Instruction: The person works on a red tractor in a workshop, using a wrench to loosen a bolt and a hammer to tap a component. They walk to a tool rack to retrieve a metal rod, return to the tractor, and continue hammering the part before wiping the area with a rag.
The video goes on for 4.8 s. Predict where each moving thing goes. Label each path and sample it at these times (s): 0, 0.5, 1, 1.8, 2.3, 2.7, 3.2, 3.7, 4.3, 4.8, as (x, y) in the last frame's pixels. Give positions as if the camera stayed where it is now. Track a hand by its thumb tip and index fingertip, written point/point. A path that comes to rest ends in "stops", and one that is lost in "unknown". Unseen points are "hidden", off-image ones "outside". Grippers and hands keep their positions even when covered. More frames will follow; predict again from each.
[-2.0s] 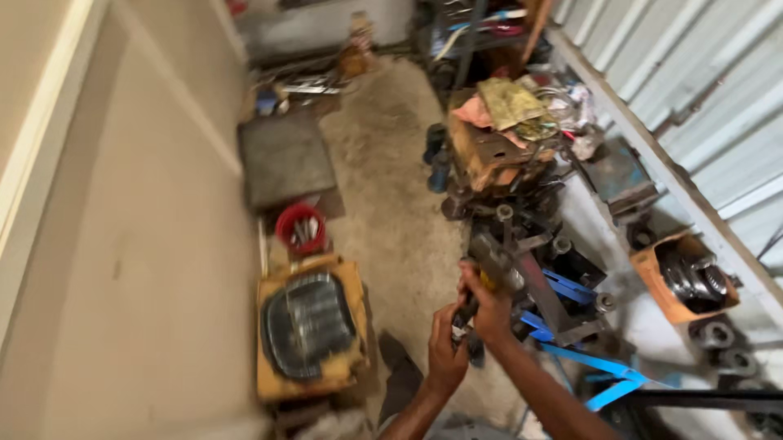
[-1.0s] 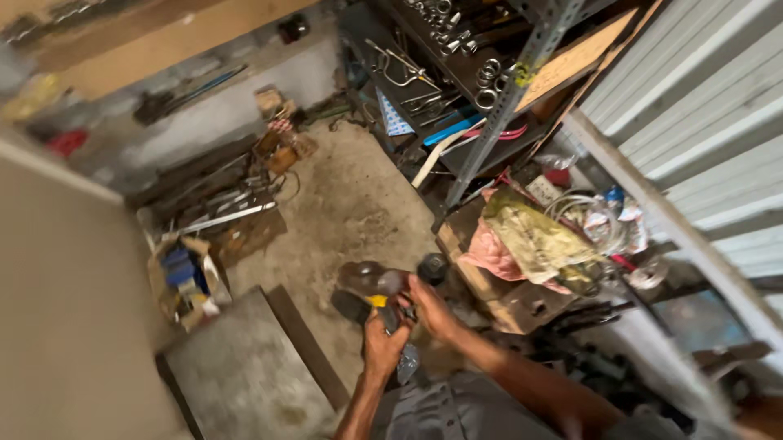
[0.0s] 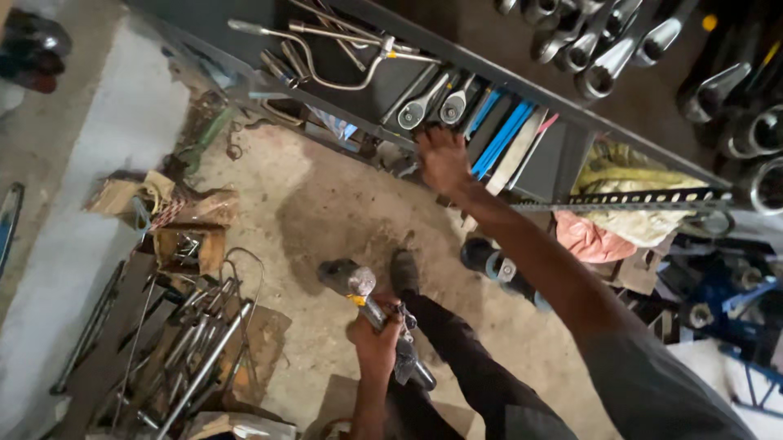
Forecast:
small sledgehammer with yellow collar: (368, 310) (339, 327) (340, 309) (336, 302) (273, 392) (240, 414) (192, 363) (201, 375) (202, 373) (219, 401)
crumpled grey-blue rag: (405, 354) (360, 378) (359, 360) (373, 359) (323, 421) (282, 428) (221, 361) (230, 362) (228, 361) (245, 371)
left hand: (398, 316)/(394, 305) (363, 341)/(363, 330) (361, 322)/(362, 312) (357, 319)/(354, 313) (292, 393)/(293, 388) (256, 411)/(248, 398) (193, 352)/(195, 346) (197, 367)/(213, 366) (197, 363)/(211, 351) (218, 393)/(230, 389)
right hand: (420, 158)/(421, 139) (474, 161)/(498, 129) (442, 130)/(449, 111) (400, 134)/(408, 129) (317, 357)/(322, 367) (272, 356)/(274, 365) (200, 291)/(212, 303) (185, 368)/(212, 368) (202, 325)/(228, 323) (232, 399)/(257, 392)

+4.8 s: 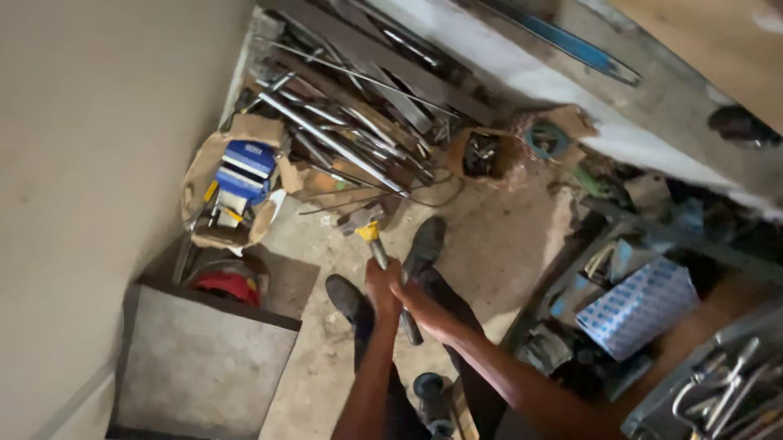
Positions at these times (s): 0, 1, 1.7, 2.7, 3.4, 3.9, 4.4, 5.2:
small sledgehammer with yellow collar: (378, 252) (363, 263) (379, 231) (372, 256) (361, 248) (360, 249) (361, 252) (366, 247)
crumpled grey-blue rag: (432, 304) (388, 300) (392, 260) (386, 293) (375, 283) stops
left hand: (394, 260)/(389, 261) (381, 271)/(382, 276) (388, 239)/(388, 243) (383, 266)/(385, 271) (374, 262)/(377, 262) stops
right hand: (397, 285)/(391, 296) (431, 228)/(429, 230) (442, 140)/(445, 143) (446, 214)/(448, 221) (437, 183)/(441, 182) (431, 179)/(438, 166) (433, 184)/(440, 174) (439, 193)/(432, 177)

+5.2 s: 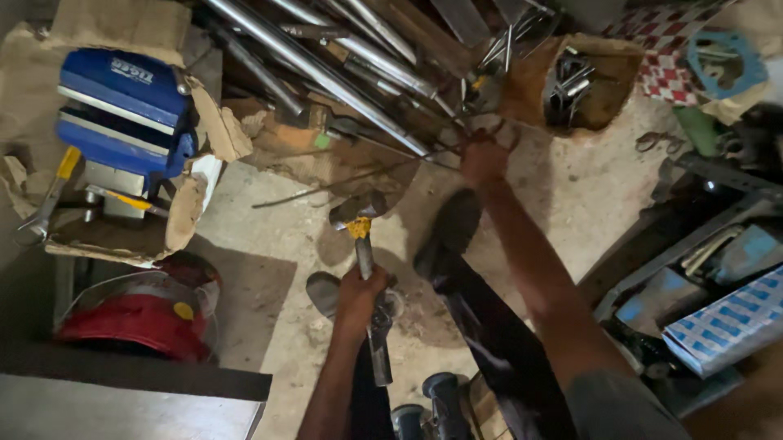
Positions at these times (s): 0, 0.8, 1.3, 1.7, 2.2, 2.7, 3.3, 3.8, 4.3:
small sledgehammer with yellow collar: (363, 253) (369, 254) (364, 265) (359, 310) (330, 330) (354, 312) (354, 323) outside outside
long steel rod: hidden (384, 78) (405, 126) (425, 139) (465, 136) (479, 94) (443, 205) (516, 403) hidden
crumpled grey-blue rag: (383, 313) (386, 315) (383, 325) (381, 382) (360, 395) (382, 380) (389, 399) outside outside
thin bent wire: (398, 166) (409, 176) (412, 196) (463, 185) (452, 196) (465, 191) (465, 191) hidden hidden
left hand: (381, 271)/(382, 276) (386, 280)/(385, 283) (381, 286)/(383, 291) (377, 335)/(379, 339) (352, 351)/(361, 360) (377, 339)/(382, 341) (382, 351)/(389, 350) outside outside
right hand: (468, 152)/(458, 127) (437, 149)/(450, 146) (430, 174)/(439, 166) (457, 176)/(466, 183) (474, 145)/(476, 131) (494, 133)/(500, 130) (458, 214)/(449, 226) outside outside

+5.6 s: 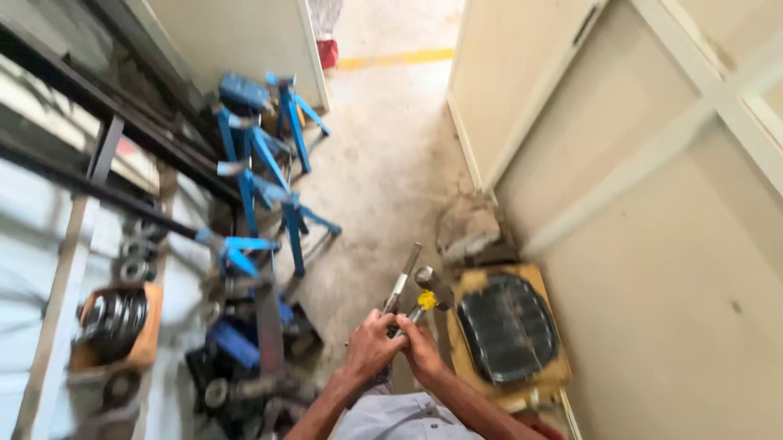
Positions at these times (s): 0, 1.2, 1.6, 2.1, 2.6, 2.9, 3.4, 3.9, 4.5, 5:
small sledgehammer with yellow collar: (418, 310) outside outside outside outside outside outside outside outside outside
long steel rod: (399, 287) outside outside outside outside outside outside outside outside outside
left hand: (404, 335)/(396, 324) outside outside outside outside outside outside outside outside outside
right hand: (403, 316)/(394, 318) outside outside outside outside outside outside outside outside outside

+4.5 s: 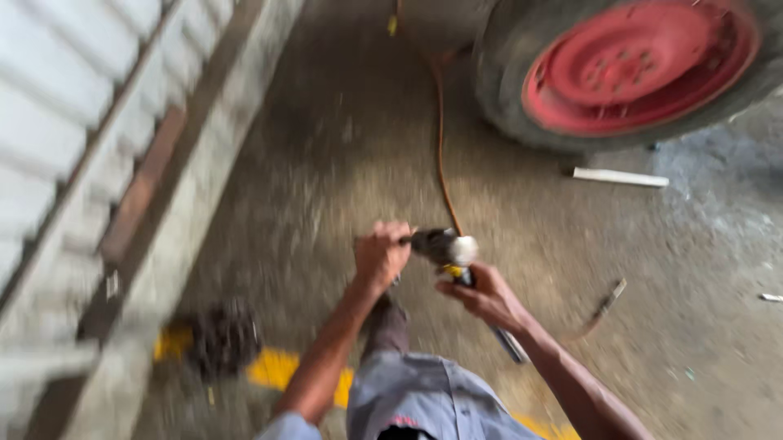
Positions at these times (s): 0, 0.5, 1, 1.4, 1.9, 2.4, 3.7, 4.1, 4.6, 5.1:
small sledgehammer with yellow collar: (465, 280) (493, 59) outside outside outside outside outside outside outside outside
long steel rod: (387, 241) (380, 1) outside outside outside outside outside outside outside outside
left hand: (406, 230)/(401, 225) (398, 2)/(393, 4) outside outside outside outside outside outside outside outside
right hand: (439, 285)/(437, 273) (474, 55)/(476, 63) outside outside outside outside outside outside outside outside

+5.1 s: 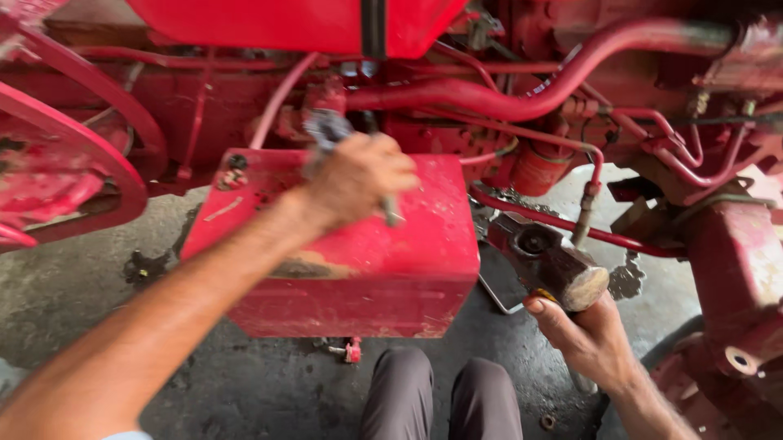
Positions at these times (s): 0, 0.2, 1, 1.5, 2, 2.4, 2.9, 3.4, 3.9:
small sledgehammer with yellow collar: (557, 297) (563, 304) (473, 284) (429, 285) (423, 311) (425, 253) (424, 225) (564, 251) (565, 274)
long steel rod: (380, 174) (356, 159) (358, 157) (365, 154) (365, 154) (368, 153) (364, 145) (388, 163) (395, 165)
crumpled grey-blue rag: (327, 134) (289, 124) (307, 122) (314, 124) (314, 120) (314, 128) (310, 123) (339, 126) (346, 126)
left hand: (396, 186)/(401, 186) (364, 167)/(374, 159) (371, 177)/(385, 164) (376, 175)/(395, 165) (375, 177)/(392, 164) (370, 175)/(394, 165) (378, 165)/(392, 150) (398, 184)/(421, 172) (402, 182)/(426, 168)
right hand: (530, 303)/(531, 286) (542, 310)/(541, 288) (467, 314)/(466, 268) (419, 310)/(428, 267) (412, 328)/(423, 278) (416, 272)/(444, 249) (413, 252)/(440, 227) (544, 252)/(541, 258) (551, 274)/(545, 273)

